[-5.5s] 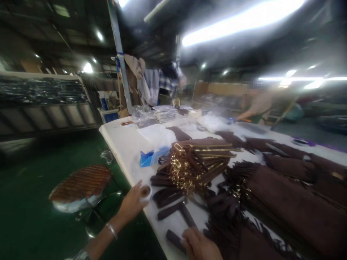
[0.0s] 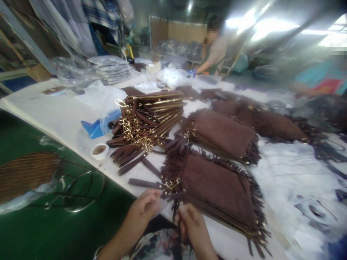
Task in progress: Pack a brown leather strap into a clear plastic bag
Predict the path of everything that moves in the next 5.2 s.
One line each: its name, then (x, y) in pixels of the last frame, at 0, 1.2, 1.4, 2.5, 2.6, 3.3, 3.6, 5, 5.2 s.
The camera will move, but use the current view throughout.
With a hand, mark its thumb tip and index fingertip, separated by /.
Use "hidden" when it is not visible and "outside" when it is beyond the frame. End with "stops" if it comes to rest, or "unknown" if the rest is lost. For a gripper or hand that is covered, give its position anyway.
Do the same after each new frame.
small clear plastic bag: (164, 207) (162, 241) (160, 241) (163, 239) (163, 238) (165, 236) (168, 234) (178, 225) (180, 224)
brown leather pull strap: (176, 212) (164, 220) (163, 222) (164, 227) (164, 227) (166, 228) (168, 229) (176, 224) (177, 224)
left hand: (161, 204)/(161, 209) (163, 236)/(161, 244) (159, 234)/(158, 241) (160, 236)/(157, 241) (161, 237)/(156, 242) (169, 232)/(164, 239) (171, 230)/(168, 236) (186, 222)/(181, 226) (188, 220)/(182, 224)
right hand: (181, 205)/(179, 218) (172, 208)/(169, 230) (174, 210)/(170, 226) (173, 214)/(171, 230) (173, 214)/(171, 226) (174, 214)/(173, 225) (173, 217)/(173, 227) (190, 211)/(185, 223) (189, 211)/(184, 223)

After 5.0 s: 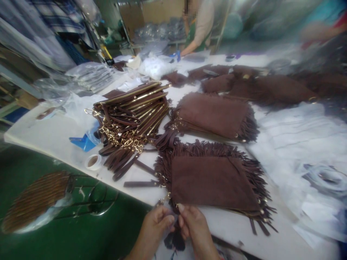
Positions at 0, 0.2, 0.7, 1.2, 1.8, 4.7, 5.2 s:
small clear plastic bag: (171, 220) (173, 219) (176, 221) (177, 227) (176, 225) hidden hidden
left hand: (176, 217)/(175, 220) (178, 215)/(176, 218) (182, 206)/(179, 215) (183, 203)/(180, 213) (178, 203)/(176, 208) unknown
right hand: (181, 204)/(181, 215) (181, 204)/(180, 216) (186, 210)/(183, 212) (186, 207)/(183, 215) (185, 206)/(183, 211) outside outside

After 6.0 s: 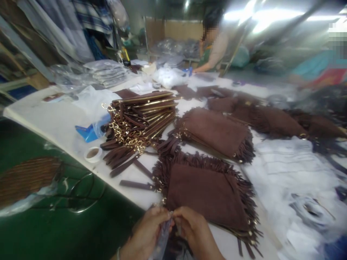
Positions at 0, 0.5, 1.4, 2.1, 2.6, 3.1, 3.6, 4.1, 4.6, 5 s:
small clear plastic bag: (163, 238) (161, 235) (162, 234) (164, 233) (166, 237) (166, 241) (169, 242) (168, 243) (163, 246) (165, 248)
brown leather pull strap: (165, 231) (164, 228) hidden (166, 227) (167, 230) (168, 233) (169, 235) (169, 236) (165, 239) (166, 242)
right hand: (178, 217)/(173, 224) (176, 215)/(170, 219) (178, 218)/(171, 209) (176, 215)/(176, 220) (173, 225)/(169, 218) (167, 226)/(167, 224) (170, 222)/(168, 222) (172, 222)/(168, 224) (171, 225)/(170, 232) (170, 230)/(172, 233)

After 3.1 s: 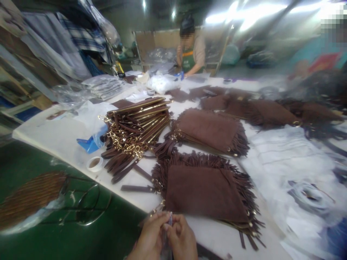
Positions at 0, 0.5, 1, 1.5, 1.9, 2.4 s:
brown leather pull strap: (169, 230) (170, 233) (169, 233) (166, 236) (166, 238) (168, 235)
right hand: (168, 224)/(168, 222) (170, 220)/(169, 220) (171, 219)/(169, 222) (171, 223)/(172, 231) (170, 227)/(174, 231) (188, 216)/(190, 201)

